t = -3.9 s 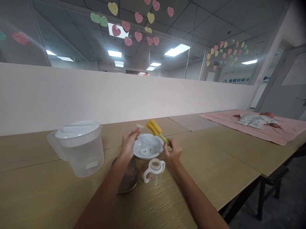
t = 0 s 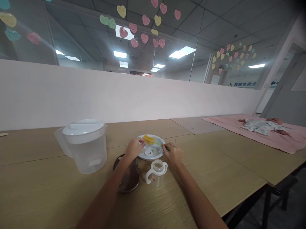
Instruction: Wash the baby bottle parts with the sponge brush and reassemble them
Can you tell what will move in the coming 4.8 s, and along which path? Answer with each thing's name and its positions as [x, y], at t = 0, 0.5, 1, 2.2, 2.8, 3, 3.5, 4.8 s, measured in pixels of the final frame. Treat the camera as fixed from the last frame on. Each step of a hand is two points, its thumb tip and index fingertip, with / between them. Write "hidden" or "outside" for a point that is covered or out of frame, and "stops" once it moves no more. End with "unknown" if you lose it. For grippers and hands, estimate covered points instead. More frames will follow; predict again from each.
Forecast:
yellow sponge brush with green handle: [153, 142] [160, 133] [156, 136] [155, 140] [159, 140] [160, 140] [158, 142] [158, 139]
clear dome bottle cap: [142, 143] [144, 135] [144, 131] [149, 136] [154, 137] [155, 135] [155, 138] [143, 134]
left hand: [145, 143]/[145, 143] [142, 139]/[146, 128] [142, 138]/[147, 123] [149, 138]/[151, 133] [157, 142]/[154, 126] [156, 135]/[156, 134] [152, 142]/[155, 136] [144, 140]/[146, 124]
right hand: [164, 144]/[164, 146] [171, 140]/[169, 143] [168, 142]/[167, 146] [169, 143]/[169, 149] [174, 143]/[172, 151] stops

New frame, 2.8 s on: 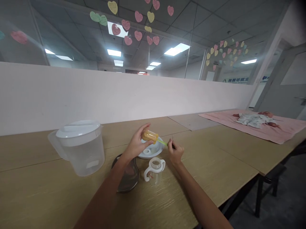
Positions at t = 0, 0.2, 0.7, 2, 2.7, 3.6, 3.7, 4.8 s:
clear dome bottle cap: [149, 135] [150, 134] [151, 137] [140, 133] [147, 130] [128, 158] [128, 158] [128, 160]
left hand: [153, 141]/[150, 125] [152, 134]/[152, 132] [148, 141]/[151, 134] [141, 139]/[142, 123] [146, 134]/[144, 125] [128, 164]/[132, 157] [128, 164]/[131, 157] [154, 149]/[155, 147]

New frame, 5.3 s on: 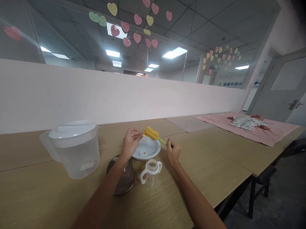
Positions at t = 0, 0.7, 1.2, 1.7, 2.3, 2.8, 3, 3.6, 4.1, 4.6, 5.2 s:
yellow sponge brush with green handle: [156, 137] [151, 141] [151, 141] [150, 140] [154, 138] [151, 147] [150, 149] [150, 150] [150, 145] [154, 139] [157, 136]
clear silicone nipple: [142, 135] [142, 135] [140, 134] [138, 134] [138, 134] [125, 174] [125, 176] hidden hidden [124, 181] [124, 181]
white screw collar ring: [143, 153] [143, 153] [143, 153] [143, 153] [143, 153] [143, 153] [143, 153] [142, 154] [141, 150] [138, 140] [142, 136]
left hand: [143, 135]/[137, 132] [141, 131]/[134, 127] [139, 132]/[134, 129] [135, 132]/[134, 129] [137, 132]/[136, 129] [124, 170]/[127, 168] [126, 174]/[128, 169] [141, 155]/[142, 154] [138, 153]/[142, 149] [140, 143]/[140, 137] [140, 141]/[143, 134]
right hand: [169, 139]/[168, 149] [166, 141]/[164, 149] [166, 141]/[164, 149] [166, 141]/[165, 150] [167, 140]/[166, 149] [162, 142]/[165, 149] [161, 143]/[164, 150] [162, 144]/[163, 149] [165, 142]/[164, 150] [169, 140]/[168, 149] [169, 140]/[169, 148]

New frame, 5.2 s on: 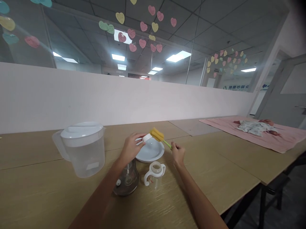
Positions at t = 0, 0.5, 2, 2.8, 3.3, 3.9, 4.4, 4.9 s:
yellow sponge brush with green handle: [161, 139] [158, 141] [161, 141] [159, 143] [156, 146] [159, 143] [158, 144] [170, 137]
white screw collar ring: [147, 137] [146, 138] [150, 143] [129, 171] [127, 185] [129, 180] stops
clear baby bottle with white handles: [155, 174] [155, 174] [155, 174] [155, 174] [155, 174] [155, 174] [157, 175] [149, 146]
left hand: [145, 143]/[148, 136] [143, 143]/[146, 138] [151, 150]/[148, 149] [137, 168]/[130, 169] [136, 185]/[132, 178] [143, 179]/[139, 166] [163, 185]/[163, 168] [155, 150]/[151, 136]
right hand: [173, 143]/[173, 151] [171, 143]/[173, 152] [176, 142]/[176, 151] [176, 143]/[174, 151] [175, 144]/[173, 152] [176, 143]/[174, 151] [175, 144]/[174, 152] [180, 143]/[180, 150]

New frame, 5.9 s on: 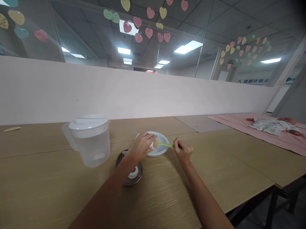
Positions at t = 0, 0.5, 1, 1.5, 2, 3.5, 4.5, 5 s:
yellow sponge brush with green handle: [158, 144] [163, 141] [174, 135] [173, 142] [171, 151] stops
clear baby bottle with white handles: [145, 142] [143, 138] [138, 135] [171, 161] [168, 172] [165, 174] stops
thin wire straw brush: hidden hidden hidden [178, 139] [178, 141] [180, 145] [161, 138] [166, 136]
left hand: [153, 148]/[159, 140] [148, 143]/[155, 136] [145, 139]/[149, 137] [175, 167]/[177, 151] [172, 182]/[175, 167] [179, 190]/[174, 159] [154, 139]/[153, 140] [139, 139]/[138, 140]
right hand: [175, 140]/[175, 149] [183, 138]/[181, 147] [184, 141]/[184, 143] [171, 151]/[172, 150] [182, 147]/[181, 149] [184, 140]/[180, 143] [172, 140]/[170, 137] [177, 135]/[177, 136]

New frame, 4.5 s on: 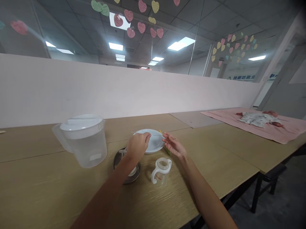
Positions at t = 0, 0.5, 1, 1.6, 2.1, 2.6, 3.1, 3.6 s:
bottle straw with white weight ball: [122, 153] [122, 153] [122, 153] [115, 159] [143, 132] [149, 136] stops
thin wire straw brush: [157, 135] [162, 133] [160, 134] [165, 133] [167, 131] [165, 132] [162, 133] [162, 134]
left hand: [150, 136]/[150, 137] [135, 137]/[135, 138] [120, 154]/[122, 156] [120, 154]/[122, 152] [143, 134]/[147, 133] [150, 137]/[151, 140] [148, 138]/[151, 137] [148, 139]/[150, 139]
right hand: [167, 137]/[165, 134] [173, 132]/[172, 133] [172, 133]/[172, 134] [175, 132]/[175, 135] [176, 131]/[176, 134] unknown

